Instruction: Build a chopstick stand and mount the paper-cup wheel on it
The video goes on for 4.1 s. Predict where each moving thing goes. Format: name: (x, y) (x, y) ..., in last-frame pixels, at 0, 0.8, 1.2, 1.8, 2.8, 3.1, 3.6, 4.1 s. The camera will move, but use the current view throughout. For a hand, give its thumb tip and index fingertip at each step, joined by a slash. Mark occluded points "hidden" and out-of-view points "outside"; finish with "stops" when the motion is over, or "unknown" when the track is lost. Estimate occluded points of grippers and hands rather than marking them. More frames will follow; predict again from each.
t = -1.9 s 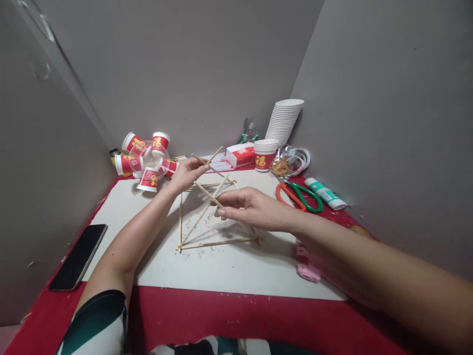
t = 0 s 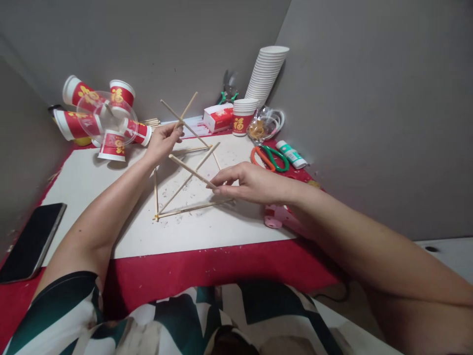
left hand: (186, 125)/(186, 131) (180, 134)/(183, 133) (176, 132)/(179, 132) (175, 139)/(179, 136) (184, 146)/(187, 127) (187, 142)/(188, 129) (180, 123)/(180, 125) (181, 128)/(180, 128)
right hand: (214, 192)/(211, 197) (216, 196)/(217, 205) (210, 197)/(213, 202) (203, 190)/(206, 193) (187, 177)/(193, 184) (189, 176)/(192, 183) (182, 172)/(182, 174) (185, 185)/(187, 183)

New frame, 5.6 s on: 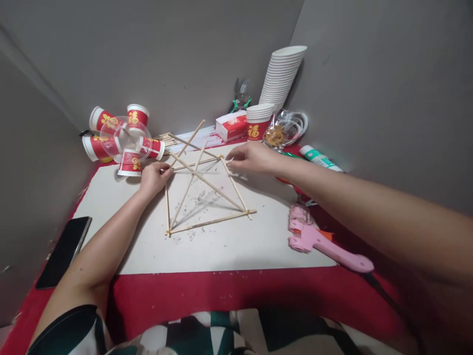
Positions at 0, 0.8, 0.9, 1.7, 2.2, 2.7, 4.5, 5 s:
wooden chopstick stand: (202, 189) (208, 185) (208, 186) (208, 184) (199, 180) (197, 180) (202, 179) (204, 183)
pink hot glue gun: (318, 240) (318, 240) (318, 240) (318, 240) (318, 240) (311, 231) (314, 155) (330, 165)
right hand: (226, 166)/(224, 164) (220, 161)/(223, 162) (220, 161)/(222, 162) (219, 160)/(222, 161) (234, 153)/(230, 143) (324, 246)/(317, 227) (293, 163)/(288, 165) (216, 159)/(215, 158)

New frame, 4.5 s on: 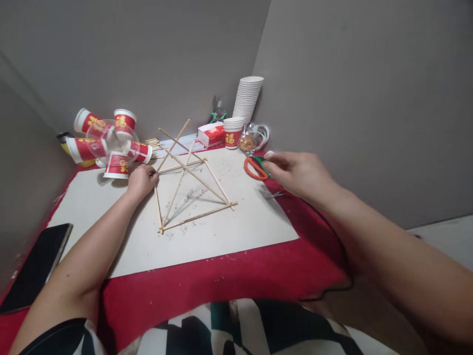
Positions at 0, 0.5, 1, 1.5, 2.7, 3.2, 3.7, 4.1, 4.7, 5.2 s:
pink hot glue gun: (275, 158) (288, 166) stops
right hand: (262, 164)/(258, 166) (200, 164)/(199, 163) (200, 163)/(200, 163) (202, 165)/(205, 165) (204, 165)/(205, 168) unknown

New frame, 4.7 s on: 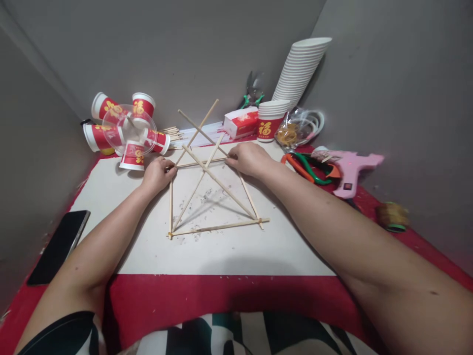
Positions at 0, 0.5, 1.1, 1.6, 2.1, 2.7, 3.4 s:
wooden chopstick stand: (209, 183) (207, 186) (205, 185) (206, 184) (201, 184) stops
red paper-cup wheel: (129, 130) (129, 130) (129, 130) (129, 130) (129, 130) (124, 125) outside
left hand: (174, 169)/(176, 170) (175, 168)/(175, 168) (175, 166)/(176, 168) (174, 168)/(174, 164) (134, 126)/(125, 117) (127, 121)/(133, 116) (153, 108)/(177, 69)
right hand: (228, 160)/(230, 162) (227, 158)/(228, 160) (224, 156)/(225, 157) (223, 157)/(221, 159) stops

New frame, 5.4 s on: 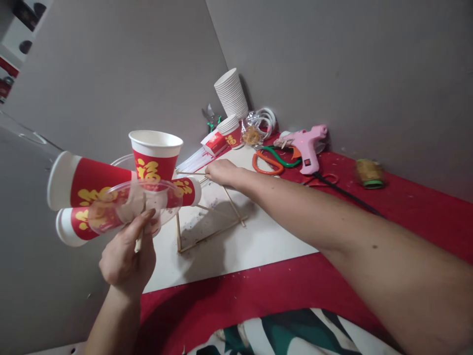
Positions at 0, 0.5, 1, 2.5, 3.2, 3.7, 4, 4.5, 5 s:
wooden chopstick stand: (203, 212) (202, 210) (199, 207) (198, 209) (199, 210) (198, 211) (197, 212) (198, 216) (197, 220)
red paper-cup wheel: (133, 197) (114, 182) (91, 165) (93, 164) (123, 157) (137, 163) (138, 159) (138, 164) (154, 177)
right hand: (207, 177)/(209, 178) (206, 176)/(209, 177) (207, 177)/(210, 179) (186, 189)/(179, 170) (187, 192)/(180, 174) unknown

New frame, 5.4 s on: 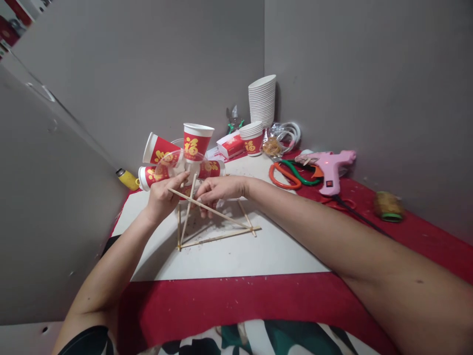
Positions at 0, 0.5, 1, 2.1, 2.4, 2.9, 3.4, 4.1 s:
red paper-cup wheel: (183, 166) (184, 166) (185, 170) (184, 175) (186, 171) (188, 174) (193, 176) (195, 175)
left hand: (182, 185)/(190, 174) (187, 188)/(194, 175) (190, 195)/(195, 181) (190, 203)/(190, 184) (190, 201)/(192, 182) (185, 211)/(177, 190) (153, 219)/(154, 216) (167, 223)/(167, 213)
right hand: (196, 209)/(196, 213) (199, 204)/(198, 208) (198, 208)/(203, 211) (221, 141)/(223, 146) (223, 154)/(224, 157) (222, 159)/(224, 163) (222, 157)/(227, 160) (226, 128)/(231, 143)

